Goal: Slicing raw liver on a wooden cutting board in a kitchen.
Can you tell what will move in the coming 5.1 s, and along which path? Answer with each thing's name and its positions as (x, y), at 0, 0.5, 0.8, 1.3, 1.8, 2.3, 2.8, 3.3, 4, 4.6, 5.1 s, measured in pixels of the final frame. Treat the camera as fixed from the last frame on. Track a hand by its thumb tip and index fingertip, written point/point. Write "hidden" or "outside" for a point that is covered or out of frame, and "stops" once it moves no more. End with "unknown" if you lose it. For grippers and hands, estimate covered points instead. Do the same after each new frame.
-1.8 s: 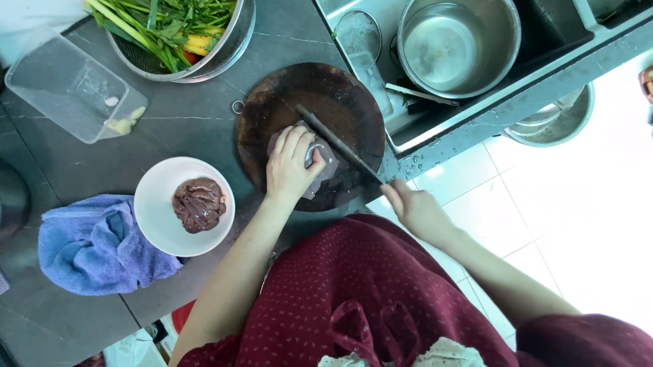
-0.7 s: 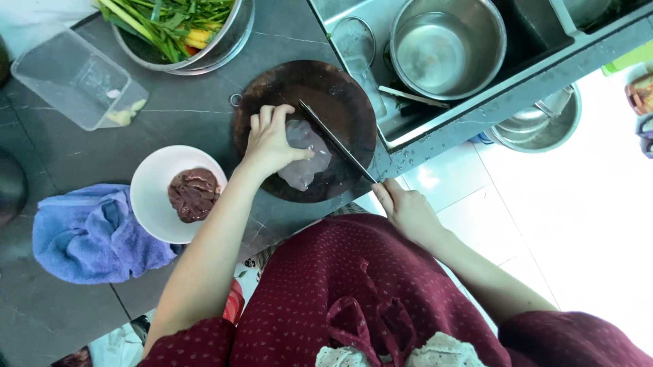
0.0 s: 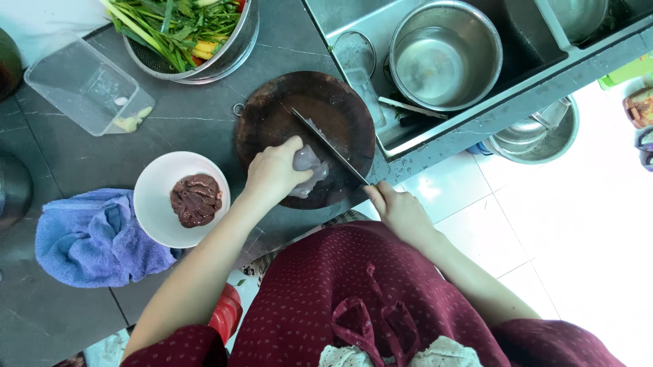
kitchen knife: (335, 152) (349, 131) (324, 171) (296, 144) (300, 146) (339, 173) (325, 158) (344, 160) (373, 122) (350, 124) (354, 115)
large raw liver piece: (308, 169) (301, 151) (303, 149) (307, 153) (302, 154) (300, 165) (311, 172) (271, 120) (278, 113) stops
thin liver strip: (317, 131) (317, 131) (317, 131) (317, 131) (317, 131) (317, 131) (317, 131) (317, 131) (232, 174) (166, 207) hidden
left hand: (310, 177)/(301, 155) (286, 162)/(258, 149) (289, 169)/(279, 158) (310, 172)/(303, 156) (311, 174)/(303, 160) (311, 177)/(278, 138) (315, 181)/(301, 171) (282, 136)/(265, 112) (329, 126)/(330, 112) (188, 216)/(180, 200) (322, 151)/(292, 130)
right hand: (367, 193)/(379, 195) (383, 186)/(388, 190) (360, 212)/(373, 208) (333, 186)/(347, 182) (337, 186)/(353, 182) (375, 211)/(385, 213) (356, 199)/(368, 198) (376, 197)/(378, 211) (399, 181)/(388, 199) (381, 175)/(377, 194) (382, 172)/(376, 191)

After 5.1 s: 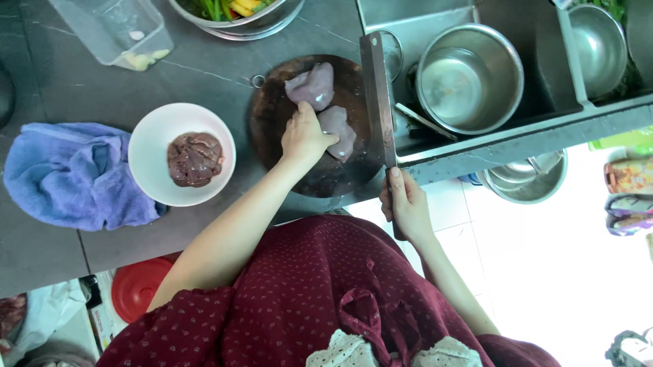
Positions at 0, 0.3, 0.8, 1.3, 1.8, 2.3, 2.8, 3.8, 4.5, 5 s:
kitchen knife: (381, 108) (390, 114) (380, 113) (342, 159) (340, 166) (348, 168) (352, 151) (331, 153) (352, 165) (343, 164)
smaller raw liver piece: (338, 133) (343, 144) (315, 130) (317, 147) (321, 140) (320, 146) (318, 156) (313, 154) (299, 145) (307, 143)
left hand: (337, 138)/(310, 110) (334, 149)/(329, 125) (321, 138)/(302, 105) (310, 168)/(306, 152) (323, 162)/(324, 148) (323, 158)/(321, 148) (323, 161)/(319, 151) (322, 163)/(318, 156) (303, 150)/(289, 129) (318, 154)/(315, 144)
right hand: (396, 170)/(385, 188) (402, 176)/(389, 193) (394, 175)/(385, 193) (378, 201)/(384, 201) (375, 211)/(388, 212) (384, 209)/(400, 205) (392, 193)/(396, 196) (365, 194)/(378, 188) (389, 204)/(403, 203) (388, 204)/(403, 201)

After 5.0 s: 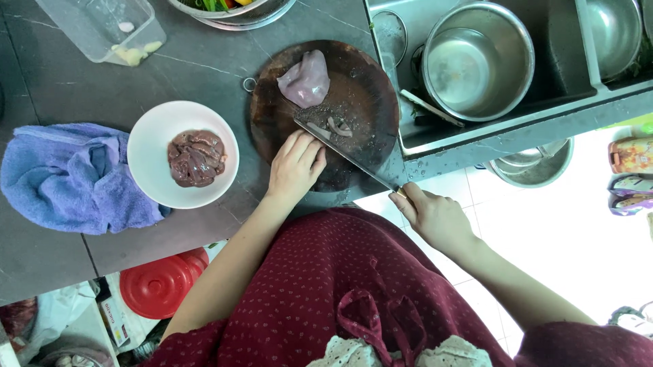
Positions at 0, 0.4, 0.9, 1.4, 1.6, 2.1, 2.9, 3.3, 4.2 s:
kitchen knife: (349, 159) (317, 134) (352, 160) (351, 150) (347, 163) (336, 159) (354, 134) (341, 166) (367, 135)
smaller raw liver piece: (314, 143) (311, 154) (311, 154) (311, 146) (311, 148) (305, 157) (308, 157) (309, 161) (305, 158)
left hand: (323, 150)/(321, 140) (317, 150)/(317, 144) (316, 149)/(313, 142) (319, 153)/(316, 146) (318, 151)/(315, 144) (314, 153)/(310, 147) (317, 157)/(312, 149) (316, 157)/(313, 151) (317, 165)/(311, 154)
right hand: (397, 201)/(411, 197) (361, 176)/(370, 170) (390, 199)/(403, 191) (393, 196)/(404, 195) (391, 208)/(406, 200) (377, 202)/(389, 192) (392, 187)/(398, 195) (381, 209)/(393, 207) (408, 184)/(405, 205)

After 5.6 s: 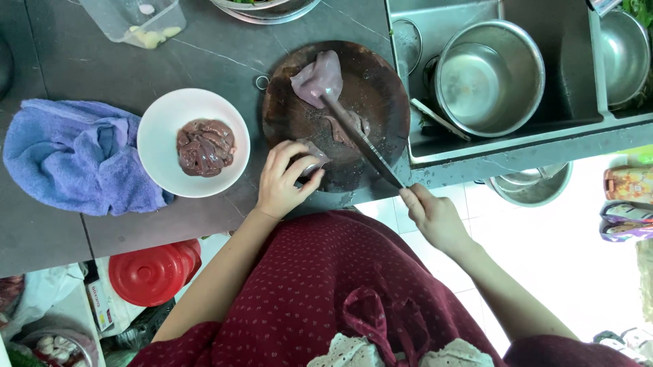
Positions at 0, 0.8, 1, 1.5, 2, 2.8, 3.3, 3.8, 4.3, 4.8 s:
kitchen knife: (365, 145) (311, 148) (349, 180) (367, 134) (342, 150) (335, 168) (351, 185) (359, 136) (347, 186) (328, 174)
smaller raw liver piece: (311, 159) (311, 172) (309, 171) (305, 162) (318, 160) (313, 174) (312, 172) (312, 164) (315, 168) (315, 173)
right hand: (403, 195)/(408, 209) (349, 191)/(361, 189) (383, 224)/(393, 215) (405, 183)/(402, 205) (390, 199)/(394, 208) (378, 210)/(386, 202) (391, 223)/(403, 220) (400, 184)/(395, 206) (389, 232)/(404, 225) (373, 219)/(382, 209)

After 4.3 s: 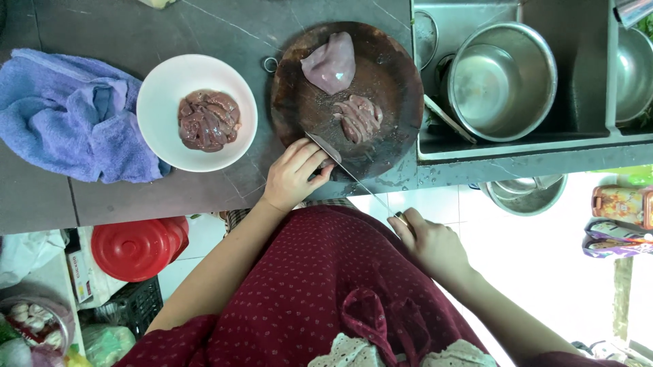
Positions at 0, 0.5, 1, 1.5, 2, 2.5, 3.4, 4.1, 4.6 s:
kitchen knife: (353, 176) (335, 162) (358, 142) (345, 169) (306, 141) (313, 144) (361, 136) (363, 138) (365, 153)
smaller raw liver piece: (324, 154) (324, 159) (320, 165) (324, 165) (326, 166) (322, 167) (335, 147) (337, 137) (334, 137)
left hand: (328, 163)/(326, 150) (324, 162)/(323, 153) (325, 166)/(319, 155) (325, 168)/(325, 160) (325, 170)/(324, 162) (325, 169)/(324, 160) (329, 157)/(336, 141) (321, 141)/(330, 120) (332, 159)/(334, 148)
right hand: (392, 227)/(407, 221) (376, 212)/(386, 203) (387, 189)/(389, 197) (388, 217)/(398, 214) (347, 193)/(363, 191) (349, 193)/(366, 189) (387, 188)/(396, 195) (392, 190)/(401, 199) (398, 200)/(408, 206)

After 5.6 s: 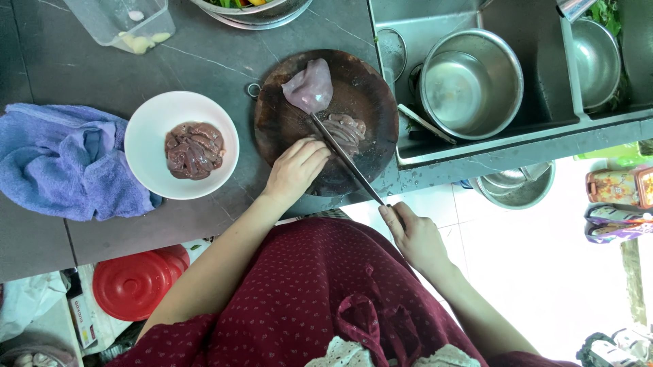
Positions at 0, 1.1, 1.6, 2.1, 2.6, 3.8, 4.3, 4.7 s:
kitchen knife: (350, 163) (377, 158) (362, 184) (257, 169) (319, 121) (361, 155) (366, 160) (358, 151)
large raw liver piece: (309, 87) (309, 87) (309, 87) (309, 87) (309, 87) (343, 136) (343, 137) (345, 141)
pile of liver slices: (344, 133) (340, 143) (335, 142) (195, 146) (188, 154) stops
left hand: (326, 161)/(328, 150) (322, 159)/(324, 148) (341, 170)/(323, 119) (212, 158)/(158, 133) (251, 125)/(244, 115) (341, 157)/(340, 143) (345, 155)/(348, 140) (344, 154)/(345, 139)
right hand: (384, 212)/(392, 220) (406, 210)/(408, 222) (388, 210)/(386, 234) (292, 194)/(308, 191) (358, 175)/(360, 182) (393, 206)/(397, 204) (403, 208)/(415, 208) (392, 194)/(402, 190)

